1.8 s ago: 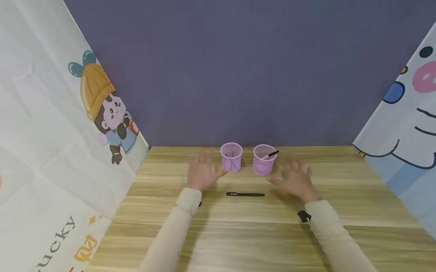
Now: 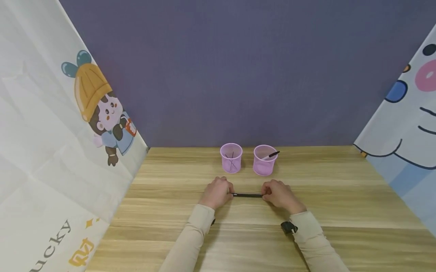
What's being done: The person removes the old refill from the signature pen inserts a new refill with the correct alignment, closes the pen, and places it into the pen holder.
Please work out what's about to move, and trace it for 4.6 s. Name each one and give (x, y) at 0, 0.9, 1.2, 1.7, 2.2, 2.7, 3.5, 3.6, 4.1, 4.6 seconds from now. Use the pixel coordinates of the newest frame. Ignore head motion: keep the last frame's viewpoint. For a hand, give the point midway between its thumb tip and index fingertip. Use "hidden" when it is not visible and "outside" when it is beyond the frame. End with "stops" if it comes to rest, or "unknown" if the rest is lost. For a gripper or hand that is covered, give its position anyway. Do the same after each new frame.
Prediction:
black pen barrel with clip: (238, 195) (239, 184) stops
black pen front section with refill: (256, 196) (258, 185) stops
left hand: (235, 197) (233, 185) (231, 184) stops
right hand: (266, 199) (267, 187) (266, 187) (266, 185) (266, 186) (265, 186) (263, 187) (263, 187) stops

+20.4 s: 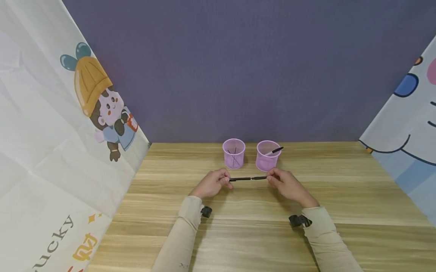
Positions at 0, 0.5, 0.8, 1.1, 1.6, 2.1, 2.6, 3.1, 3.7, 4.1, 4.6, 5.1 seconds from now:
right hand: (270, 180) (271, 179) (271, 179) (272, 179) (272, 178) (273, 179) (275, 178) (276, 177) stops

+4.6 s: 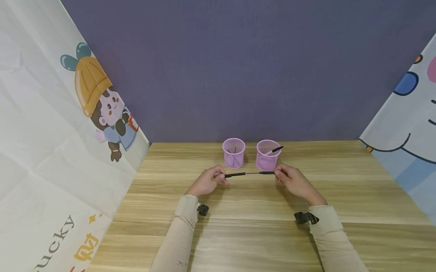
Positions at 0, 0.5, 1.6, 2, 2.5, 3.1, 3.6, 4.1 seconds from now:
black pen barrel with clip: (234, 175) (233, 174) (231, 175) (232, 176) (235, 181) (234, 189) (235, 191) (235, 192)
left hand: (227, 178) (226, 178) (224, 177) (225, 179) (228, 182) (227, 188) (228, 193) (228, 195)

